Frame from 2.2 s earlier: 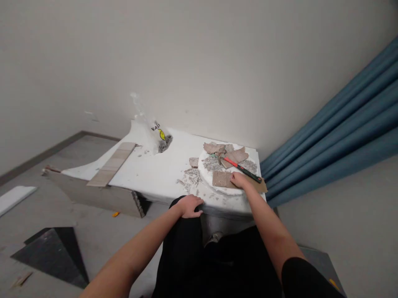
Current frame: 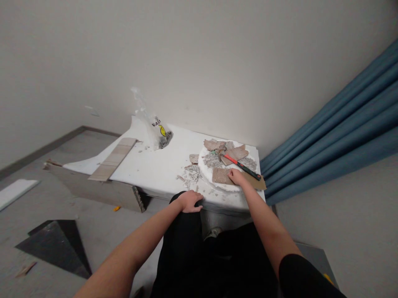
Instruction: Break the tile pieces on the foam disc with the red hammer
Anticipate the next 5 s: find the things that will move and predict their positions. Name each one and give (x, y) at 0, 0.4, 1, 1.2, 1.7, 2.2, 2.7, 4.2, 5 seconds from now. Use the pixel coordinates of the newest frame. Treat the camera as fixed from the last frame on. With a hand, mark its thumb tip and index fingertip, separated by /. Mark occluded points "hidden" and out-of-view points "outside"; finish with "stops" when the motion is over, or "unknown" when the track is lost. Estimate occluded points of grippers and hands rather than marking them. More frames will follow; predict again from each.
left hand: (202, 208)/(202, 203) (201, 209)/(201, 203) (201, 208)/(201, 203) (201, 208)/(201, 203) (201, 208)/(200, 203) (201, 208)/(202, 203) (201, 208)/(201, 203) (208, 206)/(203, 202) (204, 199)/(199, 199)
right hand: (229, 175)/(230, 176) (229, 175)/(230, 176) (232, 173)/(231, 175) (231, 173)/(230, 175) (200, 183)/(201, 180) (228, 176)/(227, 175) (231, 172)/(229, 173) (209, 224)/(216, 208) (242, 176)/(248, 168)

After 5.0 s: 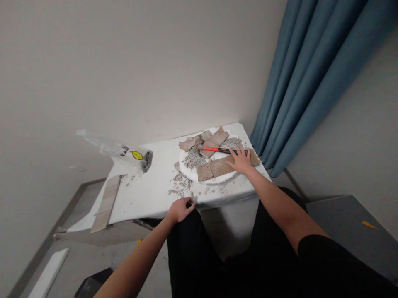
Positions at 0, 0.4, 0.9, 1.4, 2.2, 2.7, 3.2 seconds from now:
left hand: (195, 205)/(192, 206) (196, 203)/(193, 203) (185, 193)/(184, 191) (185, 190)/(186, 190) (184, 194)/(185, 190) stops

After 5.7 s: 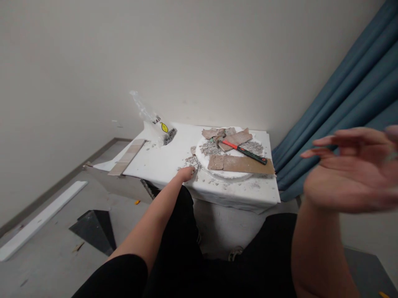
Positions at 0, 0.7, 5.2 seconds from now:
left hand: (191, 176)/(194, 172) (191, 175)/(195, 173) (204, 156)/(204, 155)

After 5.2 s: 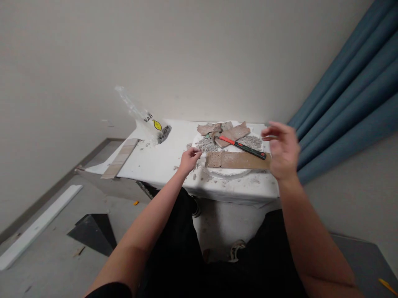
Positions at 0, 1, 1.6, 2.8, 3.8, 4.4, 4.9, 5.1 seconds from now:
red and black hammer: (238, 145) (238, 145) (238, 145) (244, 164) (240, 168) (239, 172) (240, 168) (236, 173)
left hand: (201, 153)/(200, 153) (221, 156)/(219, 157) (221, 156)/(219, 157) (223, 158)/(223, 158) (223, 159)/(222, 152) stops
right hand: (258, 143)/(257, 131) (246, 157)/(252, 149) (246, 157)/(252, 149) (240, 177)/(245, 167) (238, 186)/(238, 167) (237, 187)/(238, 168) (238, 185)/(240, 167) (236, 187)/(238, 170)

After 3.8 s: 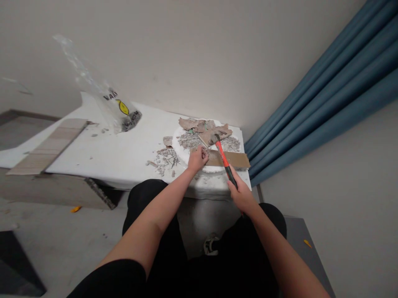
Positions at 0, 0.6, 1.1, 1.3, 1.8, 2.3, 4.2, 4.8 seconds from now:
red and black hammer: (228, 166) (226, 169) (227, 167) (222, 171) (223, 170) (223, 171) (228, 174) (228, 174)
left hand: (207, 157)/(206, 150) (206, 157)/(206, 150) (207, 157)/(206, 149) (208, 157)/(206, 148) (207, 156)/(206, 148) (207, 157)/(206, 148) (176, 166)/(176, 163) (180, 136)/(177, 132)
right hand: (226, 183)/(225, 165) (225, 184)/(225, 167) (226, 182)/(226, 165) (224, 184)/(224, 168) (223, 186)/(224, 168) (222, 186)/(224, 170) (227, 187)/(230, 173) (226, 186)/(229, 173)

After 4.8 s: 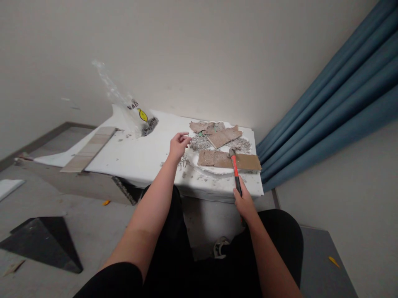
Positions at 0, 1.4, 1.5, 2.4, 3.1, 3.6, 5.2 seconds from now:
red and black hammer: (237, 176) (237, 178) (238, 177) (230, 174) (233, 171) (229, 175) hidden
left hand: (189, 138)/(186, 134) (218, 157)/(216, 156) (218, 157)/(216, 157) (218, 158)/(216, 151) stops

